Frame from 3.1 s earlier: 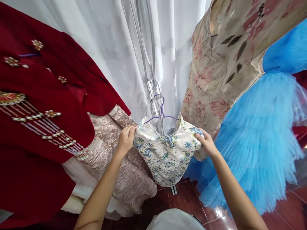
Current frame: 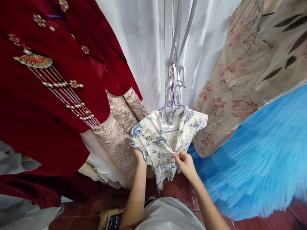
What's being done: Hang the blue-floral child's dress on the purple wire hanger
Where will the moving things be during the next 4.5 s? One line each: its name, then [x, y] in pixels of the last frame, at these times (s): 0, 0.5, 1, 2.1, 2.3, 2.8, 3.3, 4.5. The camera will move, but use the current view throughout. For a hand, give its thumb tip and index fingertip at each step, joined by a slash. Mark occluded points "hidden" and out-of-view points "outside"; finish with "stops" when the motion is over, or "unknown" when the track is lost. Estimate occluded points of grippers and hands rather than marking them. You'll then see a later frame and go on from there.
blue-floral child's dress: [164, 146] [177, 137] [183, 147] [175, 135] [166, 135] [173, 148] [198, 181] [162, 134]
left hand: [136, 138]/[143, 135] [179, 159]/[181, 161] [183, 167]/[184, 171] [153, 106]/[156, 109] [130, 105]/[131, 107] [158, 145]/[162, 147] [187, 178]/[186, 174] [123, 112]/[129, 104]
right hand: [173, 153]/[175, 159] [178, 158]/[181, 166] [179, 122]/[179, 129] [168, 131]/[170, 136] [166, 145]/[170, 150] [168, 160]/[168, 153] [210, 157]/[207, 158] [186, 116]/[184, 118]

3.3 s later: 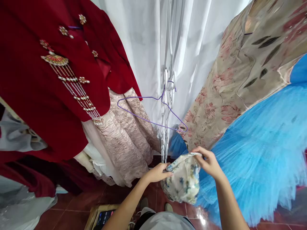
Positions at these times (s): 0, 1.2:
blue-floral child's dress: [182, 178] [154, 131]
left hand: [173, 175]/[173, 171] [122, 109]/[128, 102]
right hand: [194, 155]/[192, 156] [175, 116]/[174, 118]

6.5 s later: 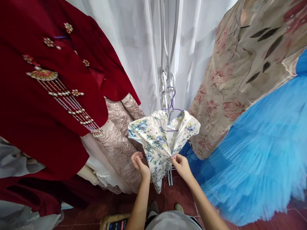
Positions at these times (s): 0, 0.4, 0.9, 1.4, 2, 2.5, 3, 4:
blue-floral child's dress: [161, 144] [174, 141] [181, 145] [173, 146] [162, 136] [176, 150] [193, 193] [185, 165]
right hand: [170, 157]/[173, 163] [180, 162]/[182, 169] [178, 121]/[177, 127] [177, 120]/[177, 126] [166, 145]/[170, 150] [176, 158]/[177, 162] [195, 177]/[192, 178] [206, 152]/[205, 153]

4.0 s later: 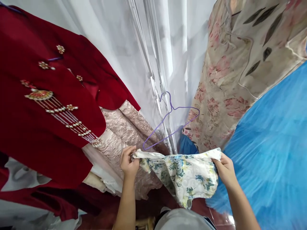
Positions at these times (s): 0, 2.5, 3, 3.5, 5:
blue-floral child's dress: [185, 174] [146, 165] [164, 157] [164, 153] [161, 151]
purple wire hanger: [172, 120] hidden hidden [156, 119] [156, 119]
right hand: [209, 157]/[209, 158] [180, 159]/[179, 157] [176, 162]/[178, 163] [173, 167]/[178, 171] [163, 130]/[167, 136]

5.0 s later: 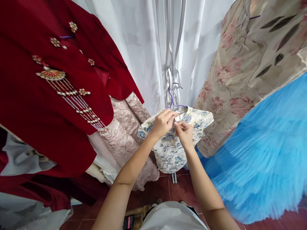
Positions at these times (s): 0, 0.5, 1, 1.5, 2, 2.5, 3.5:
blue-floral child's dress: [173, 141] [170, 135] [169, 141] [193, 141] [208, 181] [185, 158] [166, 136]
left hand: [175, 116]/[178, 117] [154, 108]/[155, 109] [135, 135]/[135, 135] [176, 153]/[177, 155] [195, 176]/[189, 178] [157, 164]/[155, 161] [127, 112]/[132, 111]
right hand: [176, 122]/[177, 128] [171, 130]/[174, 137] [173, 146]/[174, 149] [180, 167]/[177, 171] [220, 165]/[219, 164] [189, 123]/[189, 123] [186, 122]/[187, 124]

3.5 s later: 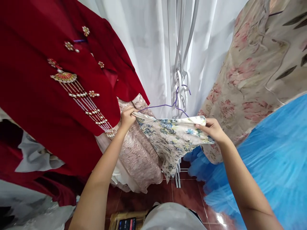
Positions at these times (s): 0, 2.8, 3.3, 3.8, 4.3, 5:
blue-floral child's dress: [173, 139] [174, 145] [172, 137] [175, 142] [188, 144] [181, 145]
right hand: [195, 126]/[195, 128] [183, 153]/[183, 152] [175, 147]/[178, 149] [181, 153]/[183, 159] [191, 155]/[195, 162] [190, 121]/[191, 127]

